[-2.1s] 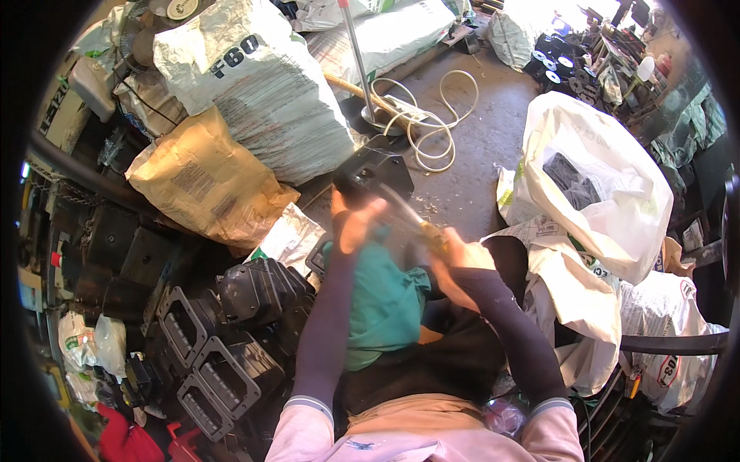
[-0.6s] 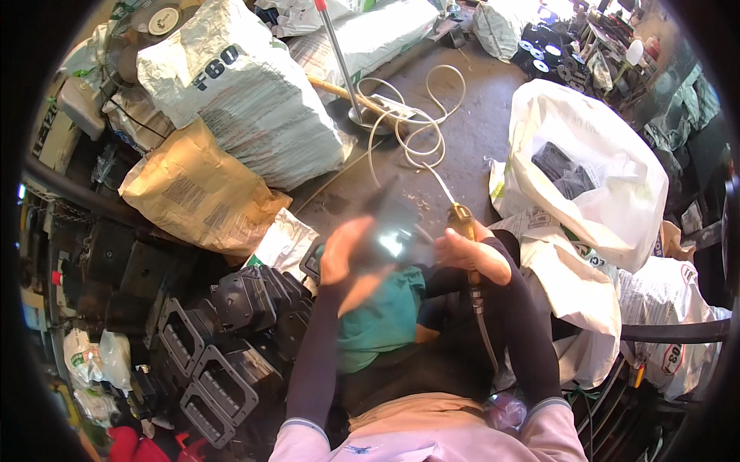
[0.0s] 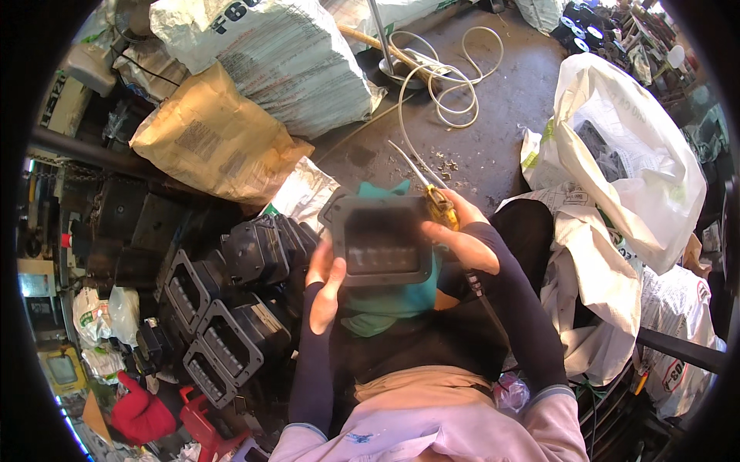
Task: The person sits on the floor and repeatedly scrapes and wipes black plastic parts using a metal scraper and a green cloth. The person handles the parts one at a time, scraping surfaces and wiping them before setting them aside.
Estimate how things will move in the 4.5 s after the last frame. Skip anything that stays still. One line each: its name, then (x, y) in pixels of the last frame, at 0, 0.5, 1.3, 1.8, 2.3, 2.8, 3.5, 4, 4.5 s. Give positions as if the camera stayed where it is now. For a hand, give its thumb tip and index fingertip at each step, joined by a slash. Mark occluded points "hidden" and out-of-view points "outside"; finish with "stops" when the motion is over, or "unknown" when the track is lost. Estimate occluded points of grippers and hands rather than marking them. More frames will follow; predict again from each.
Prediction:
black plastic recessed handle housing: (380, 240) (367, 167) (366, 161) (370, 163) (368, 163) (372, 171) (375, 204) (374, 211) (376, 220)
brass-handled tool with long metal tip and hose: (439, 207) (485, 228) (410, 242) (429, 189) (432, 214) (464, 245) (447, 281) (447, 267) (442, 278)
left hand: (340, 256)/(332, 236) (321, 189)/(335, 173) (317, 181)/(340, 173) (322, 184)/(342, 175) (327, 185)/(335, 174) (320, 187)/(336, 174) (318, 163)/(333, 181) (327, 164)/(342, 185) (323, 172)/(340, 179)
right hand: (423, 228)/(432, 194) (470, 248)/(472, 216) (404, 260)/(415, 240) (420, 208)/(433, 191) (425, 232)/(437, 209) (455, 260)/(467, 246) (444, 300)/(450, 285) (440, 285)/(452, 274) (438, 296)/(446, 279)

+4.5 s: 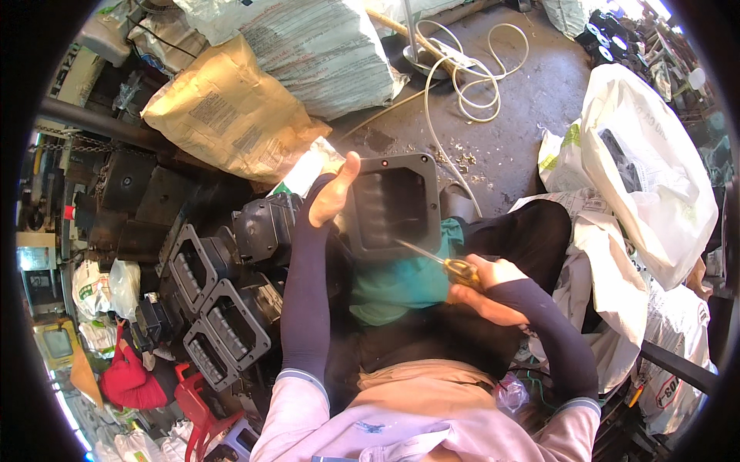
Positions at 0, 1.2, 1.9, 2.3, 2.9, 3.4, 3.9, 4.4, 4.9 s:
black plastic recessed handle housing: (391, 207) (339, 403) (319, 385) (319, 385) hidden hidden hidden hidden hidden
black plastic recessed handle housing: hidden (358, 202) (358, 202) (358, 202) (358, 202) (355, 199) (364, 125) (400, 101) (420, 121)
brass-handled tool with long metal tip and hose: (461, 271) (491, 220) (503, 220) (501, 228) (463, 240) (480, 224) (501, 204) (472, 185) (500, 170)
left hand: (348, 152)/(362, 162) (284, 437)/(275, 411) (233, 417)/(235, 410) (233, 407)/(237, 406) (324, 344)/(330, 335) (378, 218)/(370, 209) (328, 129)/(353, 135) (353, 102)/(382, 107) (402, 112)/(415, 129)
right hand: (457, 290)/(465, 273) (461, 208)/(463, 203) (480, 213)/(481, 209) (487, 220)/(489, 216) (454, 236)/(461, 230) (450, 249)/(457, 248) (495, 216)/(499, 199) (465, 201)/(478, 183) (486, 186)/(499, 169)

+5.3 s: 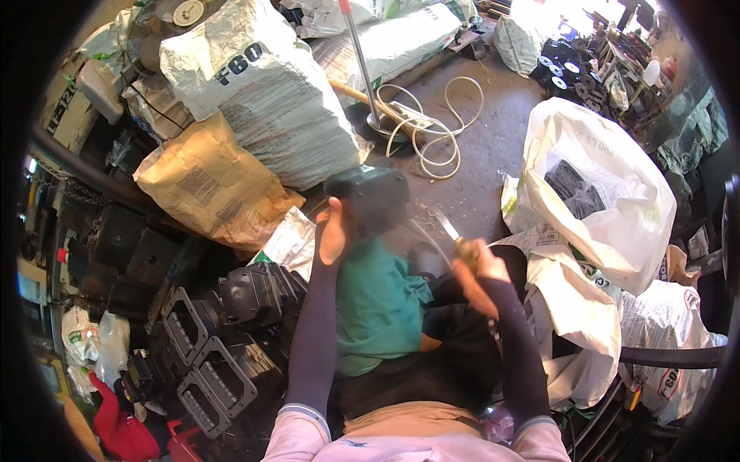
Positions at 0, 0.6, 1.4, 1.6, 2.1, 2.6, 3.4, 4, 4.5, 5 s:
black plastic recessed handle housing: (369, 199) (367, 200) (373, 272) (371, 254) (371, 235) (353, 206) (336, 209) (346, 212) (350, 216) (351, 215)
brass-handled tool with long metal tip and hose: (466, 251) (448, 259) (440, 261) (456, 275) (408, 277) (407, 292) (430, 277) (393, 282) (398, 267) (431, 245)
left hand: (336, 195)/(356, 209) (360, 239)/(359, 209) (351, 260)/(349, 251) (351, 250)/(346, 238) (358, 238)/(340, 220) (335, 225)/(323, 220) (327, 228)/(328, 223) (329, 240)/(332, 236) (342, 241)/(325, 224) (345, 237)/(319, 216)
right hand: (453, 266)/(462, 252) (436, 273)/(442, 256) (429, 270)/(436, 257) (441, 290)/(443, 273) (400, 294)/(409, 274) (400, 310)/(410, 289) (422, 289)/(435, 273) (387, 296)/(398, 281) (393, 283)/(405, 266) (421, 257)/(434, 240)

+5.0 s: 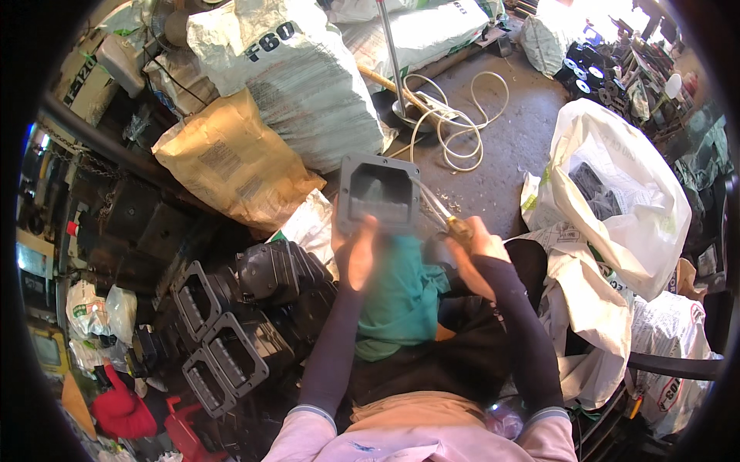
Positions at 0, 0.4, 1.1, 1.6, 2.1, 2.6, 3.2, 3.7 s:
black plastic recessed handle housing: (379, 196) (402, 205) (366, 187) (367, 198) (382, 216) (416, 255) (388, 209) (372, 178)
brass-handled tool with long metal tip and hose: (459, 231) (457, 225) (467, 270) (456, 251) (470, 281) (454, 301) (444, 300) (455, 274)
left hand: (372, 218)/(345, 196) (391, 224)/(357, 194) (355, 206)/(344, 194) (348, 220)/(346, 203) (339, 223)/(362, 213) (356, 267)/(376, 224) (330, 213)/(366, 201) (338, 179)/(353, 187)
right hand: (448, 243)/(461, 228) (442, 238)/(456, 223) (454, 288)/(464, 273) (447, 263)/(455, 251) (461, 279)/(474, 264) (444, 262)/(455, 223) (440, 310)/(450, 300) (447, 297)/(458, 275)

